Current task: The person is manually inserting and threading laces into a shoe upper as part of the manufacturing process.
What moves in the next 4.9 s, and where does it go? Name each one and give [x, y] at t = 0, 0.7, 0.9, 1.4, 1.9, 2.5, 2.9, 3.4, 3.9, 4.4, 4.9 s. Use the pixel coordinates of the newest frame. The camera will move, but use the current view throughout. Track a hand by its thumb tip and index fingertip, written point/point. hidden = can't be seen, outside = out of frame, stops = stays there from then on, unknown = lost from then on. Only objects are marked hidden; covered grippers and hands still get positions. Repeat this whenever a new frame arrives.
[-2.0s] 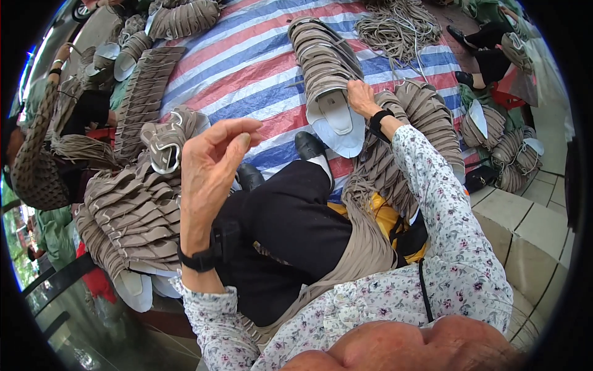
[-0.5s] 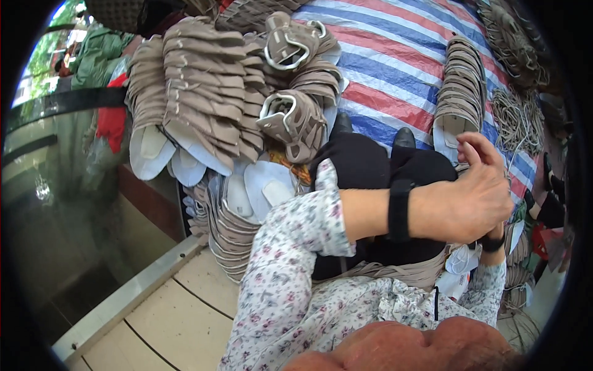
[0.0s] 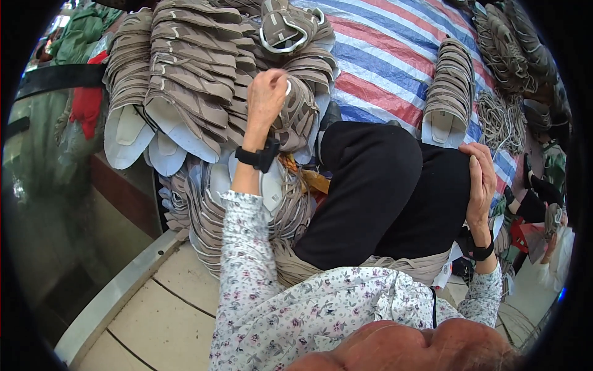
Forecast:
taupe mesh shoe upper: [295, 113] [294, 121] [280, 140] [262, 202] [468, 270] [440, 224] [424, 195] [438, 240] [443, 247] [444, 242] [441, 241]
left hand: [290, 77]/[286, 79] [304, 106]/[297, 117] [293, 142]/[289, 142] [182, 224]/[200, 171] [541, 176]/[541, 148] [490, 138]/[471, 131] [441, 124]/[437, 109] [459, 166]/[455, 148] [450, 194]/[453, 178] [442, 213]/[461, 190] [440, 212]/[462, 189]
right hand: [475, 158]/[465, 151] [478, 176]/[468, 169] [479, 184]/[469, 177] [474, 172]/[474, 159] [440, 255]/[445, 242] [438, 244]/[431, 248] [451, 230]/[448, 227] [434, 217]/[469, 171] [446, 221]/[474, 185] [476, 205]/[481, 189] [460, 212]/[471, 201]

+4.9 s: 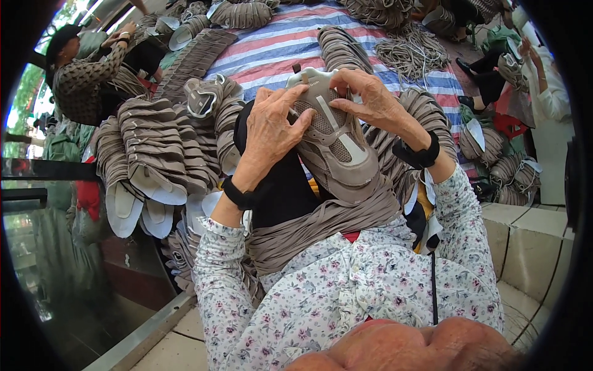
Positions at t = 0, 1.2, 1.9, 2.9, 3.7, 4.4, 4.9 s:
taupe mesh shoe upper: [335, 133] [339, 139] [345, 140] [338, 143] [326, 132] stops
flat taupe shoelace: hidden hidden hidden hidden hidden [325, 190] [301, 164]
left hand: [310, 114]/[305, 85] [293, 121]/[300, 99] [331, 104]/[330, 77] [324, 94]/[309, 74] [269, 200]/[276, 199] [311, 206]/[310, 188] [196, 188]/[207, 193]
right hand: [332, 103]/[334, 88] [302, 111]/[298, 84] [343, 74]/[323, 71] [323, 89]/[316, 68] [355, 157]/[349, 150] [333, 182]/[337, 184] [434, 137]/[425, 141]

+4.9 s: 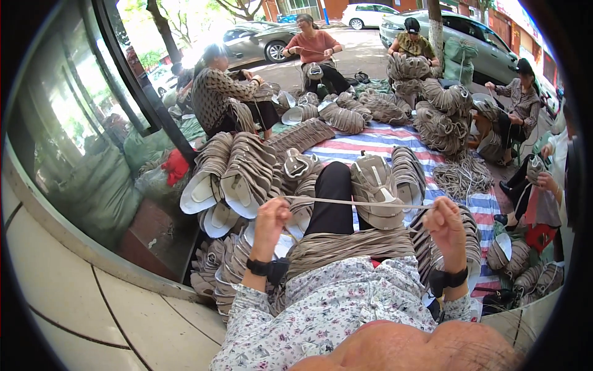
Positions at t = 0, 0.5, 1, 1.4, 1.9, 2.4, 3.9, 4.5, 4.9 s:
flat taupe shoelace: [357, 203] [362, 222] [373, 234] [370, 241] [371, 237] [360, 225] [365, 247] stops
left hand: [282, 200]/[287, 207] [251, 225]/[254, 228] [255, 233]/[259, 235] [345, 241]/[345, 250] [354, 241]/[349, 253] [239, 188]/[242, 201] [351, 198]/[354, 203] stops
right hand: [442, 203]/[436, 204] [489, 205]/[486, 197] [501, 213]/[500, 195] [397, 229]/[391, 225] [392, 219]/[390, 222] [477, 236]/[477, 238] [389, 186]/[390, 187] [381, 186]/[382, 186] [385, 186]/[379, 181]

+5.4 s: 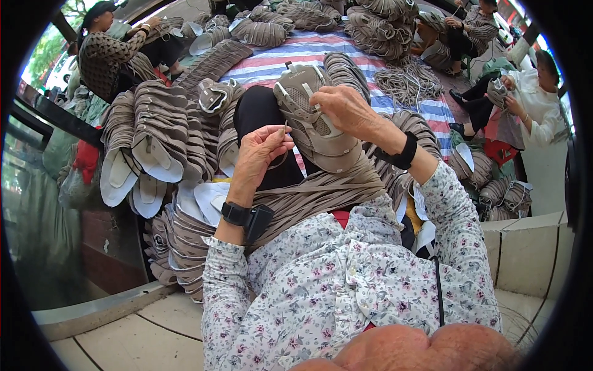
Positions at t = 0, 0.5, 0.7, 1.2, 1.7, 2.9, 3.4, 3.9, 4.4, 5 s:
taupe mesh shoe upper: [316, 118] [315, 118] [315, 119] [318, 118] [317, 119] [322, 113] [327, 114] stops
flat taupe shoelace: [317, 189] [314, 189] [314, 189] [317, 191] [309, 185] [243, 117] [231, 129] [221, 159] [198, 171] [198, 175]
left hand: [279, 129]/[288, 128] [277, 129]/[286, 126] [278, 128]/[286, 126] [277, 129]/[287, 126] [285, 105]/[294, 106] [103, 157]/[103, 152] [49, 223]/[50, 223] [71, 268]/[75, 269] [77, 271]/[82, 272] [86, 271]/[92, 272]
right hand: [324, 106]/[316, 102] [317, 117]/[313, 112] [317, 117]/[315, 114] [316, 116]/[316, 114] [307, 91]/[306, 88] [351, 118]/[346, 117] [362, 126]/[357, 127] [334, 103]/[333, 101] [306, 113]/[304, 110] [302, 112]/[304, 112]

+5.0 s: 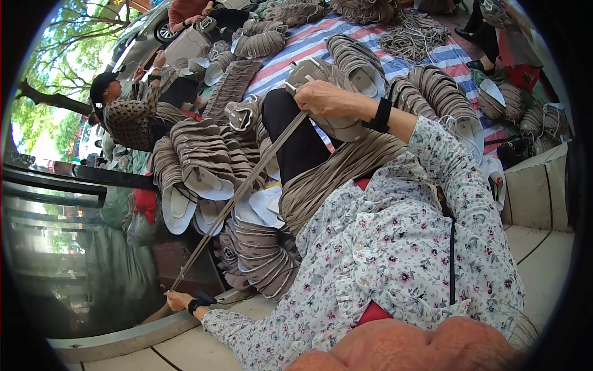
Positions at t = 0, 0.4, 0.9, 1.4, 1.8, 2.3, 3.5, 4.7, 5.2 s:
flat taupe shoelace: [243, 187] [244, 193] [243, 192] [241, 193] [243, 192] [285, 155] [289, 117] [301, 129] [302, 129]
left hand: [165, 292]/[171, 292] [172, 291]/[177, 290] [175, 289]/[180, 287] [175, 290]/[179, 288] [179, 285]/[184, 285] [186, 270]/[188, 271] [259, 139]/[266, 149] [251, 182]/[257, 189] [263, 154]/[261, 141]
right hand: [306, 108]/[308, 106] [307, 115]/[309, 115] [312, 118]/[307, 119] [311, 115]/[309, 113] [310, 113]/[308, 110] [354, 50]/[343, 45] [353, 77]/[349, 82] [356, 69]/[361, 71] [325, 89]/[328, 90]

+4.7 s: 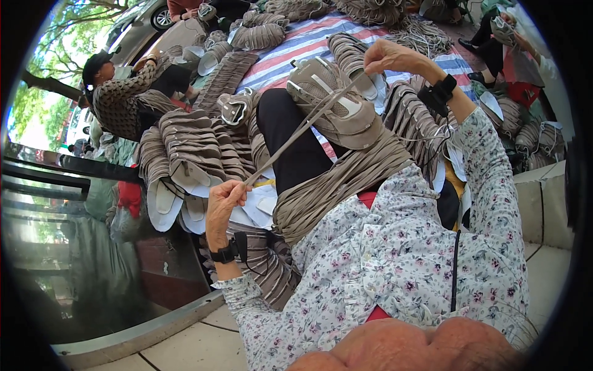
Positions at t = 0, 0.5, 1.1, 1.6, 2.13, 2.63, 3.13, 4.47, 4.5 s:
flat taupe shoelace: [301, 130] [305, 131] [312, 117] [314, 115] [312, 115] [314, 109] [308, 108] [332, 119] [333, 119]
left hand: [243, 184]/[249, 191] [259, 155]/[257, 140] [306, 113]/[312, 117] [312, 113]/[316, 118] [308, 110]/[305, 120] [312, 105]/[309, 116] [303, 102]/[301, 101] [332, 124]/[324, 118] [332, 123]/[324, 118]
right hand: [365, 72]/[370, 74] [334, 91]/[336, 92] [318, 99]/[321, 95] [321, 99]/[325, 97] [316, 100]/[319, 98] [317, 98]/[320, 98] [315, 107]/[319, 104] [336, 112]/[330, 111] [335, 110]/[331, 110]

